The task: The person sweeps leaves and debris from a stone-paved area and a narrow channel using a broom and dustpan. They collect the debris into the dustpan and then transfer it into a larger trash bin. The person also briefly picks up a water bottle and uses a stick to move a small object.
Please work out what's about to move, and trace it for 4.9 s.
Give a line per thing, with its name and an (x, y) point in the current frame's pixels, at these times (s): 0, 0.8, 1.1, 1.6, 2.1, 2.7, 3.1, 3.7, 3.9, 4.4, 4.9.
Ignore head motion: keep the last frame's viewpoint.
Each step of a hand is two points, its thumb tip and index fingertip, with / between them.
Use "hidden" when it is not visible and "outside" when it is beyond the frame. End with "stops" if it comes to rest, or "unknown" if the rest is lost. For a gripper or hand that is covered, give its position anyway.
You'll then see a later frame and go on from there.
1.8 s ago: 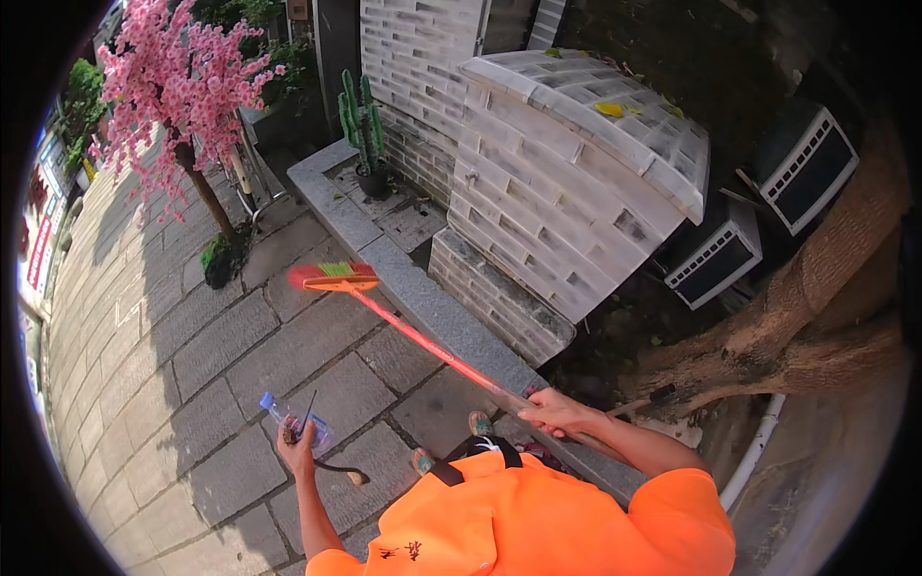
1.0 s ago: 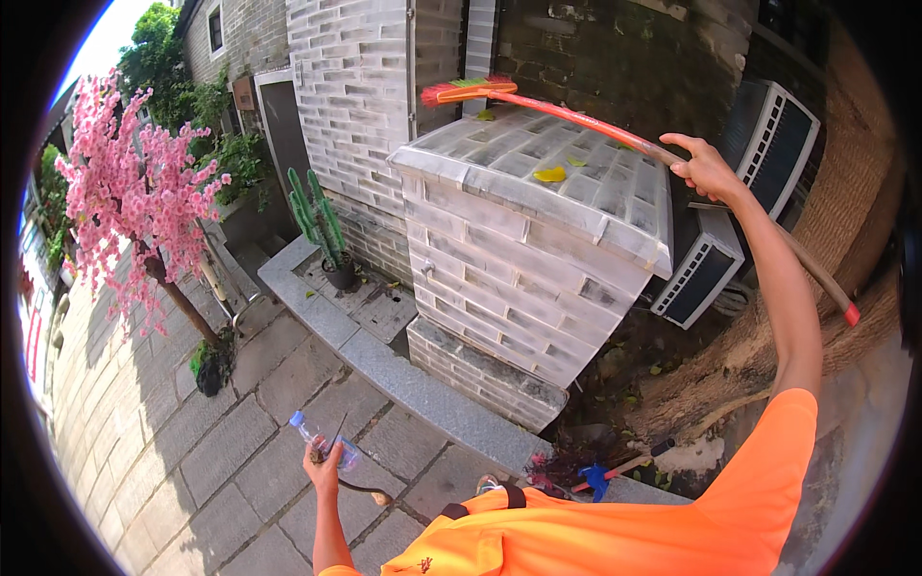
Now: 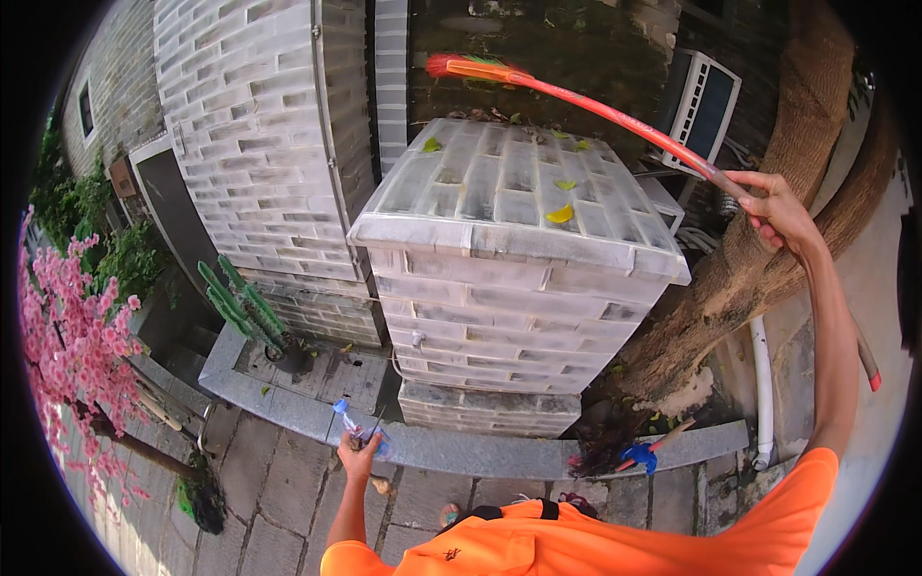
red and orange broom: (655, 137) (704, 177) (739, 222) (735, 204) (677, 135) (750, 160) (731, 111) (683, 98) (737, 141) (853, 308) (760, 479)
clear plastic water bottle with blue cap: (360, 428) (362, 429) (379, 409) (391, 406) (371, 444) (376, 438) (381, 430) (370, 454) (391, 444) (468, 465) (603, 490)
bunch of thin brown sticks: (364, 454) (376, 471) (383, 447) (398, 449) (378, 479) (387, 482) (391, 466) (375, 483) (390, 472) (466, 481) (587, 507)
left hand: (375, 435)/(363, 433) (376, 433)/(364, 429) (394, 418)/(380, 413) (408, 415)/(396, 409) (386, 450)/(372, 448) (394, 444)/(381, 442) (397, 439)/(386, 434) (385, 459)/(374, 458) (403, 453)/(393, 447) (482, 486)/(468, 452) (605, 507)/(601, 486)
right hand: (745, 202)/(729, 177) (780, 221)/(765, 202) (844, 311)/(834, 286) (794, 274)/(787, 252) (706, 140)/(700, 130) (849, 195)/(825, 160) (821, 166)/(800, 130) (795, 107)/(767, 80) (884, 190)/(860, 155) (863, 365)/(868, 343) (728, 568)/(724, 572)

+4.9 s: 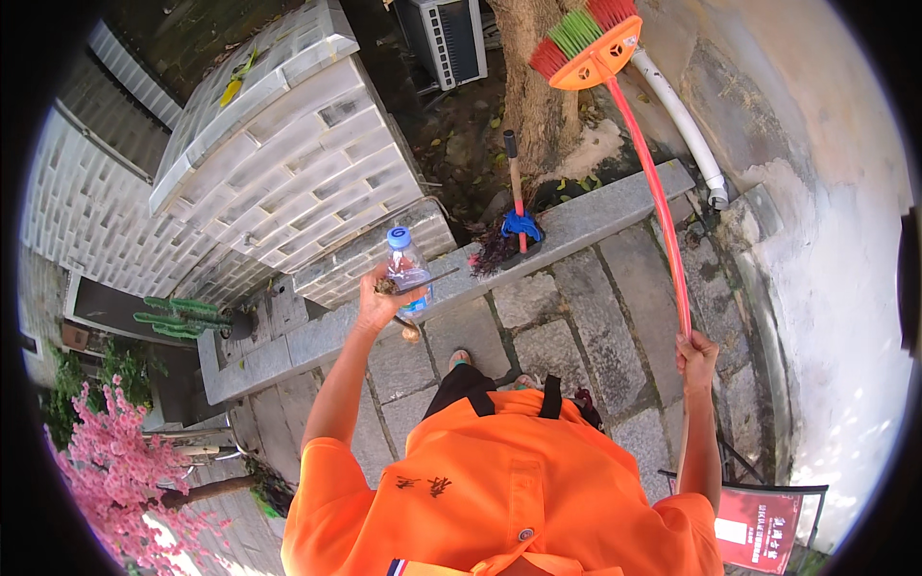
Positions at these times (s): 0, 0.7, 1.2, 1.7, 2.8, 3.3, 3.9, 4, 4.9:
red and orange broom: (660, 202) (656, 280) (636, 193) (595, 121) outside outside (621, 156) (623, 164) (566, 182)
clear plastic water bottle with blue cap: (408, 274) (525, 191) (539, 177) (534, 187) (502, 281) (484, 286) (515, 273) (517, 274) (510, 288)
long-handled dustpan with debris and blue glove: (516, 232) (516, 232) (491, 234) (493, 244) (466, 287) (459, 294) (499, 298) (501, 298) (493, 310)
bunch of thin brown sticks: (399, 298) (513, 200) (486, 201) (524, 206) (491, 308) (480, 311) (522, 300) (525, 301) (514, 314)
left hand: (419, 291)/(407, 270) (536, 208)/(517, 183) (545, 194)/(529, 166) (547, 194)/(524, 176) (521, 288)/(485, 269) (503, 292)/(471, 273) (535, 276)/(505, 258) (538, 277)/(506, 257) (530, 285)/(495, 275)
right hand: (680, 335)/(678, 342) (690, 373)/(690, 380) (721, 287)/(727, 292) (710, 209)/(717, 214) outside outside (668, 179)/(669, 182) (665, 185)/(664, 189) (586, 192)/(595, 188)

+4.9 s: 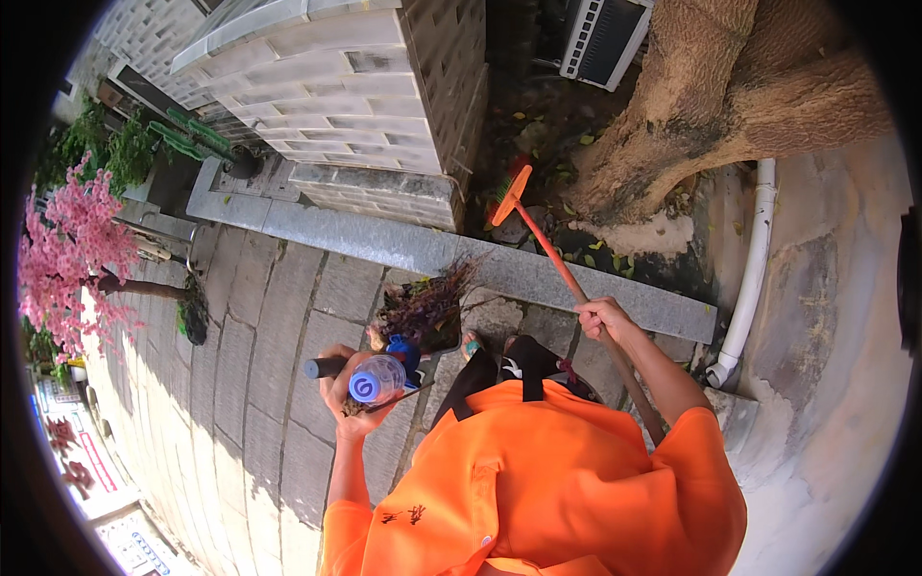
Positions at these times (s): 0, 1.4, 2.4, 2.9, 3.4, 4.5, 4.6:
red and orange broom: (569, 281) (589, 223) (641, 237) (644, 245) (675, 233) (681, 287) (668, 274)
clear plastic water bottle with blue cap: (377, 380) (477, 319) (484, 309) (491, 297) (494, 295) (484, 294) (483, 294)
long-handled dustpan with debris and blue glove: (409, 338) (509, 255) (509, 249) (517, 239) (508, 240) stops
bunch of thin brown sticks: (360, 406) (492, 341) (500, 329) (504, 318) (471, 318) stops
left hand: (401, 388)/(373, 360) (508, 326)/(470, 292) (509, 317)/(476, 287) (514, 308)/(486, 272) (506, 311)/(488, 270) stops
right hand: (578, 306)/(589, 311) (607, 248)/(614, 252) (667, 261)/(675, 263) (662, 263)/(669, 265) (729, 279)/(729, 277) (725, 333)/(727, 333) (712, 314)/(716, 314)

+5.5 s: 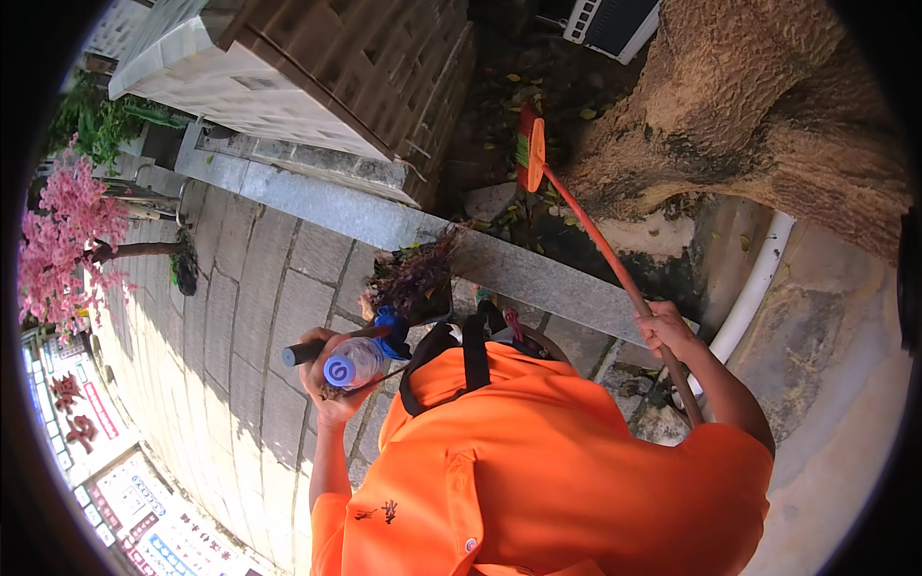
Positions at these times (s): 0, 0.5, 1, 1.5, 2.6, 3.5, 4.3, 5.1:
red and orange broom: (612, 262) (610, 268) (620, 242) (581, 184) (583, 218) (540, 228) (571, 226) (589, 156)
clear plastic water bottle with blue cap: (354, 363) (359, 356) (365, 358) (358, 369) (365, 367) (354, 392) (361, 399) (377, 408)
long-handled dustpan with debris and blue glove: (399, 308) (406, 307) (410, 309) (403, 317) (404, 315) (387, 332) (393, 331) (392, 338)
bunch of thin brown sticks: (340, 393) (342, 385) (348, 388) (345, 399) (350, 396) (341, 421) (345, 428) (360, 437)
left hand: (379, 372)/(350, 344) (385, 368)/(357, 340) (388, 368)/(361, 339) (383, 381)/(354, 352) (391, 379)/(360, 350) (382, 397)/(348, 373) (389, 404)/(353, 378) (398, 410)/(365, 385)
right hand: (638, 321)/(641, 323) (629, 332)/(634, 336) (634, 291)/(638, 293) (586, 212)/(593, 216) (599, 273)/(600, 272) (560, 244)/(563, 246) (589, 263)/(594, 264) (595, 188)/(600, 193)

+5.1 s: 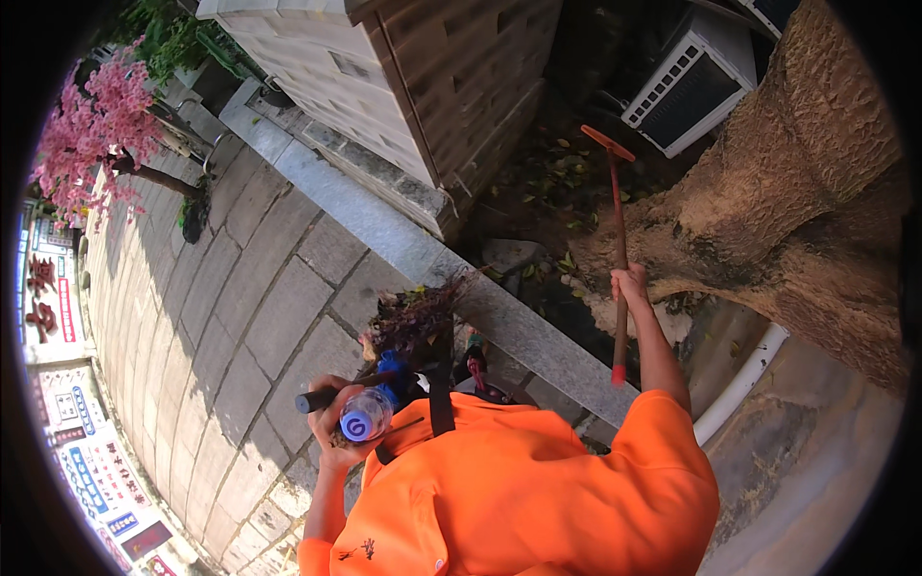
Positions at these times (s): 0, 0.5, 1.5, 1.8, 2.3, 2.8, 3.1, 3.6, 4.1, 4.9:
red and orange broom: (621, 238) (588, 242) (710, 292) (703, 284) (688, 300) (656, 318) stops
clear plastic water bottle with blue cap: (366, 416) (372, 407) (372, 382) (360, 387) (367, 406) (391, 405) (404, 381) (426, 358) (429, 333) outside
long-handled dustpan with debris and blue glove: (401, 354) (412, 347) (428, 346) (423, 357) (404, 361) (388, 359) (373, 349) (361, 331) (382, 306) (389, 307)
bunch of thin brown sticks: (341, 439) (350, 429) (346, 410) (335, 416) (341, 432) (355, 427) (368, 401) (387, 375) (401, 342) (401, 342)
left hand: (386, 424)/(362, 391) (393, 416)/(374, 382) (396, 406)/(378, 374) (388, 409)/(366, 377) (388, 424)/(369, 388) (395, 419)/(380, 384) (407, 399)/(393, 364) (417, 382)/(406, 342) (432, 356)/(421, 311) (420, 334)/(429, 322)
right hand: (613, 267)/(617, 273) (583, 281)/(590, 280) (784, 263)/(765, 268) (773, 252)/(751, 244) (760, 265)/(766, 268) (534, 318)/(528, 312) (412, 351)/(383, 335) (372, 332)/(364, 312) (410, 356)/(406, 324) unknown

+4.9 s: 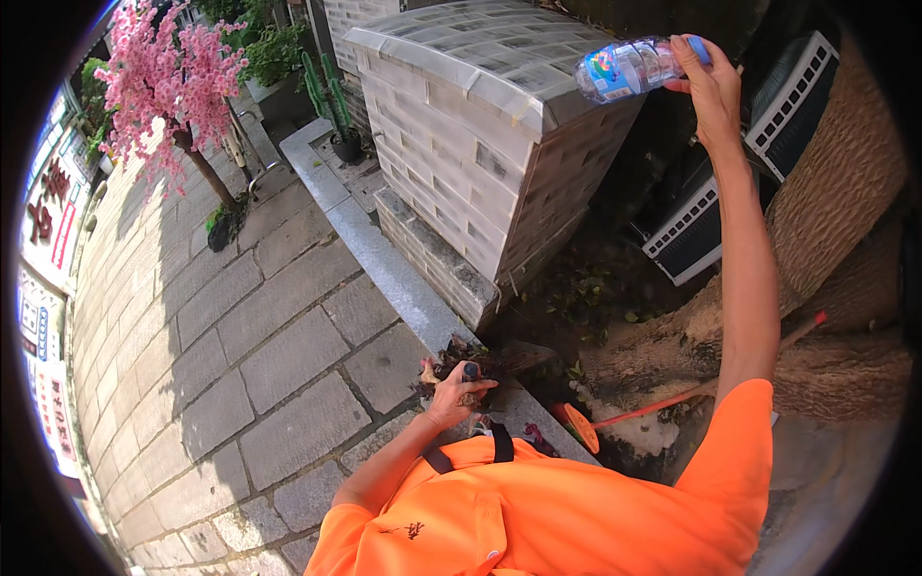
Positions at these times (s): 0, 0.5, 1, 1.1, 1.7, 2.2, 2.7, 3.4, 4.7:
clear plastic water bottle with blue cap: (638, 68) (554, 47) (542, 70) (542, 70) (542, 70) (542, 70) (542, 70) (542, 70) hidden
long-handled dustpan with debris and blue glove: (461, 366) (456, 370) (459, 373) (455, 377) (461, 385) (463, 396) (463, 397) (475, 387) (516, 390)
bunch of thin brown sticks: (464, 397) (469, 404) (470, 406) (466, 407) (428, 408) (340, 435) (283, 477) (287, 487) (329, 522)
left hand: (482, 394)/(495, 384) (482, 403)/(496, 393) (481, 408)/(493, 398) (478, 410)/(492, 399) (439, 406)/(449, 395) (329, 429)/(329, 424) (273, 468)/(276, 467) (278, 480)/(283, 480) (302, 529)/(310, 532)
right hand: (672, 46)/(672, 44) (537, 4)/outside (595, 58)/(608, 29) (549, 192)/(543, 165) (466, 388)/(471, 383) (459, 396)/(461, 397) (454, 403)/(454, 397) (468, 375)/(472, 374) (414, 401)/(414, 400)

